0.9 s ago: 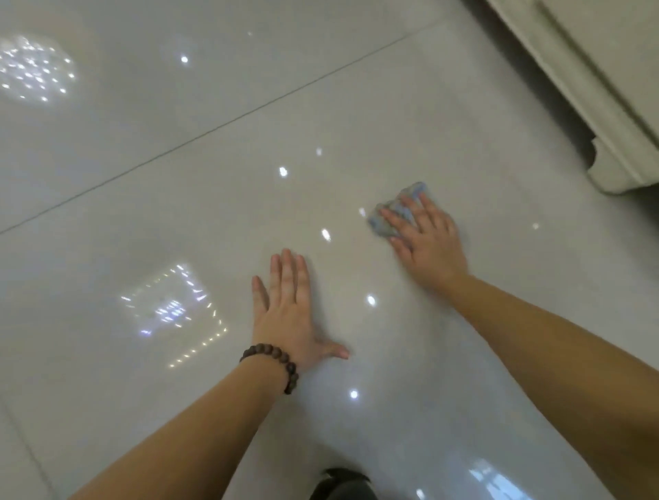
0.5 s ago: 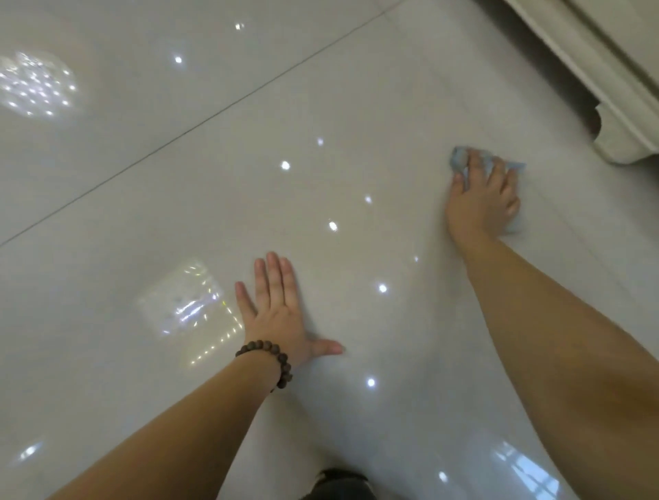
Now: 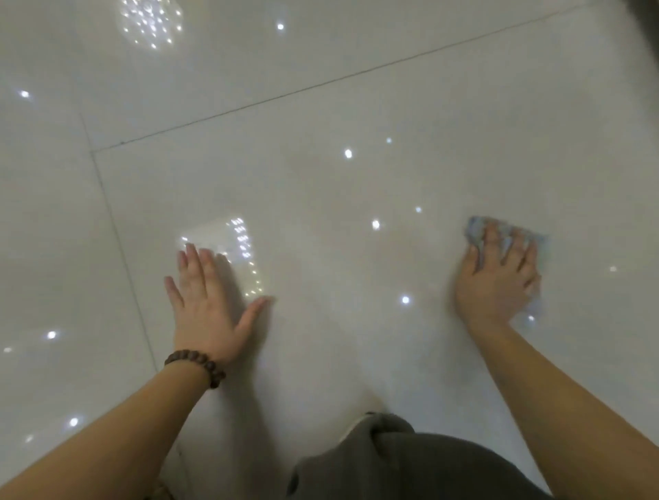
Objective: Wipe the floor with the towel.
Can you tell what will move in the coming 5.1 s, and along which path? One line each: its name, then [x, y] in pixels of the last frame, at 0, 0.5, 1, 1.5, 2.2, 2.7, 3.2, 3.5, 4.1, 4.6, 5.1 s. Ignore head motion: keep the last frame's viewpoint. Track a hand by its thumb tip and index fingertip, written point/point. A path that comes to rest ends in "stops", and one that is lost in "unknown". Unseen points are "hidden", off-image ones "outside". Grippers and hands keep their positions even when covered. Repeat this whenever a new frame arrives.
light blue-gray towel: [507, 253] [166, 319] [183, 269] [256, 188] hidden hidden hidden hidden hidden hidden hidden
left hand: [266, 295]/[202, 251] [102, 335]/[61, 317] [98, 334]/[58, 319] [120, 233]/[77, 204] unknown
right hand: [468, 249]/[485, 228] [172, 347]/[143, 343] [177, 301]/[157, 284] [241, 212]/[244, 187] unknown

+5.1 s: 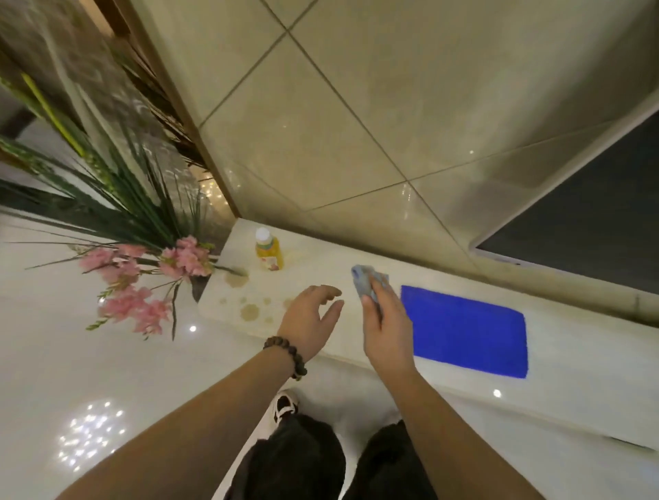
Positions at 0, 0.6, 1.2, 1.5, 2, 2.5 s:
light blue-gray towel: [371, 286] [344, 303] [342, 306] [345, 304] [352, 304] [350, 300]
left hand: [339, 300]/[339, 291] [348, 295]/[343, 284] [313, 296]/[312, 294] [307, 298]/[303, 305] [313, 295]/[308, 297] [341, 300]/[338, 281]
right hand: [366, 294]/[371, 271] [352, 292]/[347, 288] [372, 295]/[373, 296] [380, 302]/[381, 305] [388, 304]/[395, 295] [347, 303]/[353, 285]

